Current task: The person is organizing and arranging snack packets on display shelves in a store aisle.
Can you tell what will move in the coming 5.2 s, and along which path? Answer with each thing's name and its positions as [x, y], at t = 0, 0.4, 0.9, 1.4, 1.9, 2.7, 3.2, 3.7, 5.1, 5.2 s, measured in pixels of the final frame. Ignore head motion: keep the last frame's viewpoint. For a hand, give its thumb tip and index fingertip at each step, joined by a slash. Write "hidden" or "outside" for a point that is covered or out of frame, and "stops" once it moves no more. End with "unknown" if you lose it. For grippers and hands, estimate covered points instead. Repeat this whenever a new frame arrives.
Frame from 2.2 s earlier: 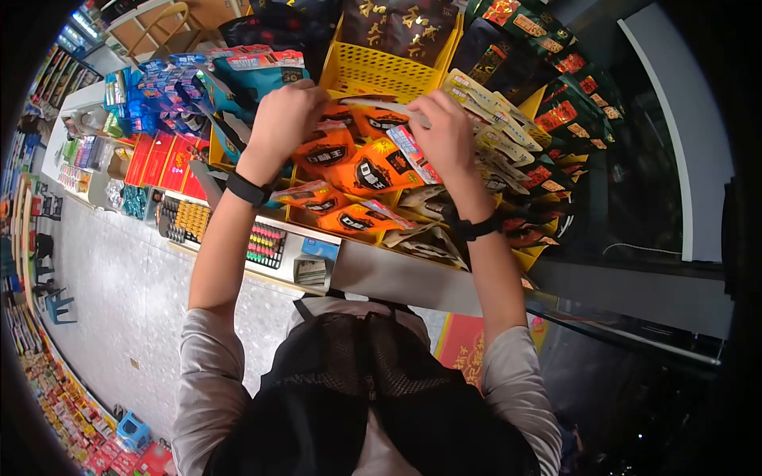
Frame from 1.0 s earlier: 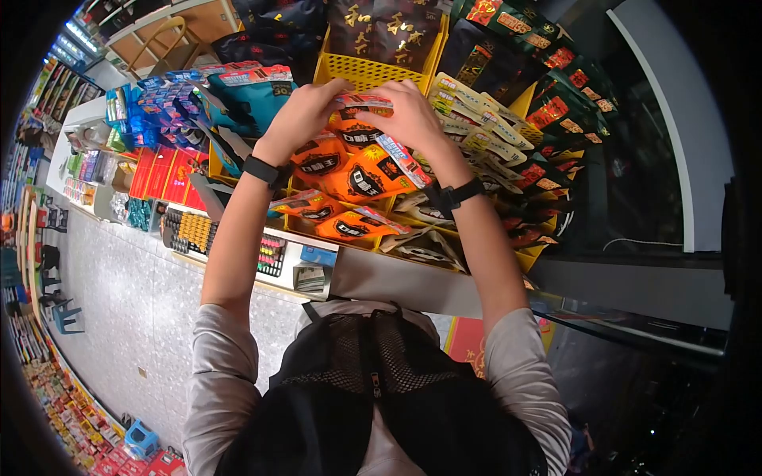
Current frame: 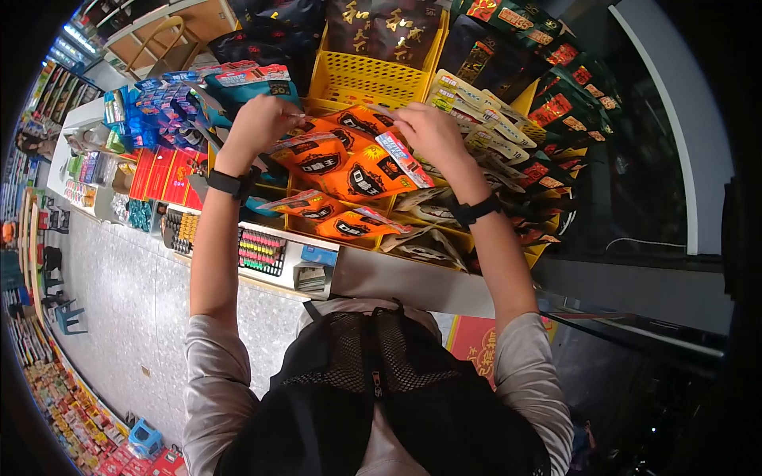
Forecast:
left hand: [298, 122]/[300, 111] [312, 119]/[313, 114] [308, 114]/[310, 106] [314, 98]/[314, 92] [426, 307]/[459, 268] [344, 246]/[361, 232] [295, 198]/[294, 180] [293, 143]/[292, 134] [281, 142]/[272, 141] [281, 141]/[271, 140]
right hand: [398, 123]/[396, 117] [405, 126]/[403, 121] [403, 125]/[401, 120] [410, 123]/[410, 121] [435, 176]/[433, 168] [449, 217]/[449, 211] [403, 233]/[408, 217] [410, 172]/[419, 165] [417, 180]/[422, 182] [413, 178]/[418, 180]

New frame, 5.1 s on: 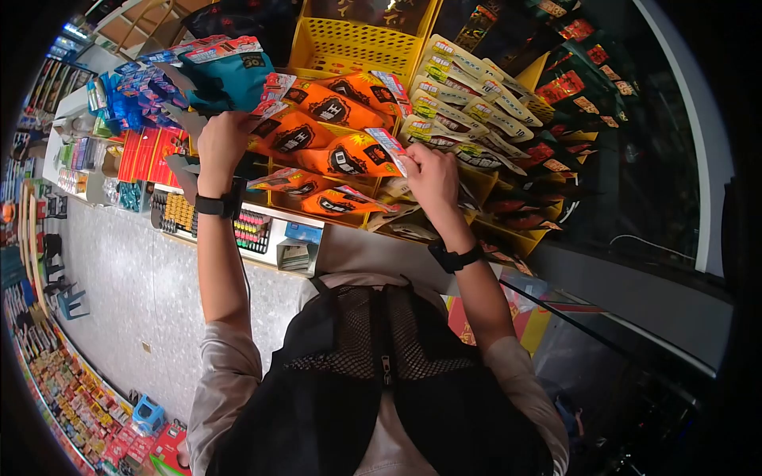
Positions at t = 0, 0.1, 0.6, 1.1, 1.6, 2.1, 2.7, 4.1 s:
orange snack packet: [292, 183] [292, 183] [292, 183] [299, 187] [293, 188] [299, 187] [314, 189] [314, 189]
orange snack packet: [341, 202] [341, 202] [341, 202] [333, 200] [335, 204] [351, 210] [358, 213] [358, 213]
dark green and red snack packet: [510, 206] [510, 206] [510, 206] [510, 206] [510, 206] [510, 206] [510, 206] [533, 215]
dark green and red snack packet: [532, 221] [532, 221] [532, 221] [532, 221] [532, 221] [532, 221] [532, 221] [550, 226]
left hand: [257, 117]/[248, 116] [256, 115]/[247, 115] [256, 116]/[250, 103] [278, 178]/[277, 174] [263, 179]/[263, 175] [262, 183]/[257, 168] [507, 217]/[520, 212] [553, 217]/[551, 215]
right hand: [406, 156]/[412, 158] [401, 154]/[407, 156] [402, 162]/[408, 162] [360, 196]/[359, 190] [363, 200]/[362, 199] [394, 223]/[398, 207] [553, 229]/[566, 215] [523, 225]/[527, 220]

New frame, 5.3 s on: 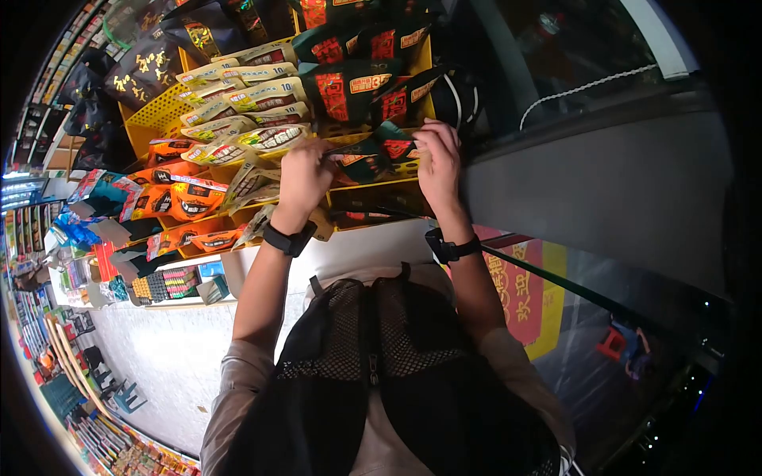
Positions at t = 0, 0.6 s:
left hand: [335, 159]/[332, 152] [331, 193]/[320, 185]
right hand: [419, 141]/[416, 134] [438, 183]/[444, 159]

